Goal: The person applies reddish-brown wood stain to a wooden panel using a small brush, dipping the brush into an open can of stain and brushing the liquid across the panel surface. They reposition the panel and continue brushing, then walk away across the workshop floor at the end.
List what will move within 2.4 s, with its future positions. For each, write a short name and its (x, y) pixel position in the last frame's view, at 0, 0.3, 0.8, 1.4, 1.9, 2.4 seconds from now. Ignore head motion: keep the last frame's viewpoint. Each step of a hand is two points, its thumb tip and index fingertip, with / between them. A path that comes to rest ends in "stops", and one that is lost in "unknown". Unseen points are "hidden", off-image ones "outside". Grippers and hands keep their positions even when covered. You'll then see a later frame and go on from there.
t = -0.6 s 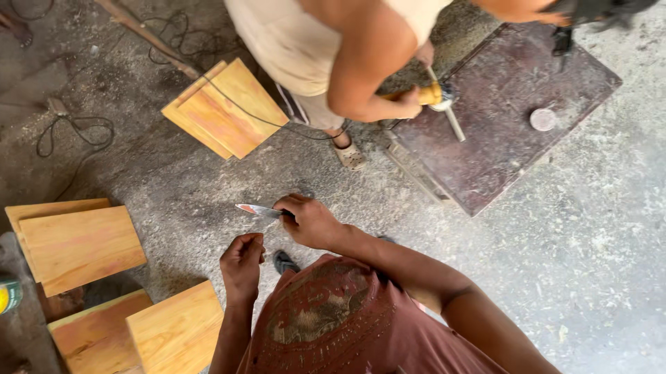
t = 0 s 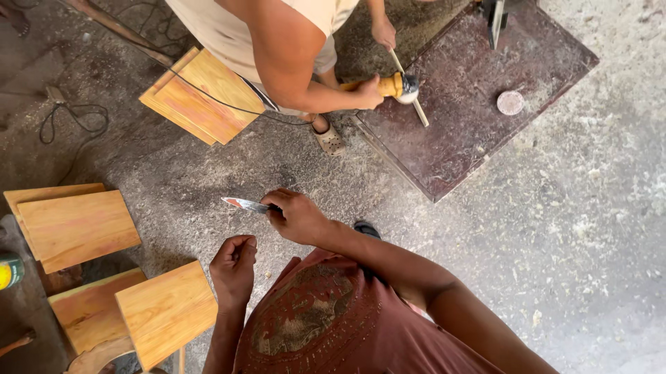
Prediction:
metal putty knife: (251, 206) (250, 221) (237, 235) (259, 188) (226, 206) (153, 234)
left hand: (253, 241)/(252, 239) (256, 258)/(256, 265) (261, 268)/(260, 269) (273, 228)/(272, 231) (225, 244)/(227, 251) (155, 286)/(160, 299)
right hand: (271, 215)/(264, 205) (271, 227)/(264, 219) (259, 239)/(255, 232) (278, 195)/(273, 190) (242, 207)/(239, 203) (163, 229)/(158, 226)

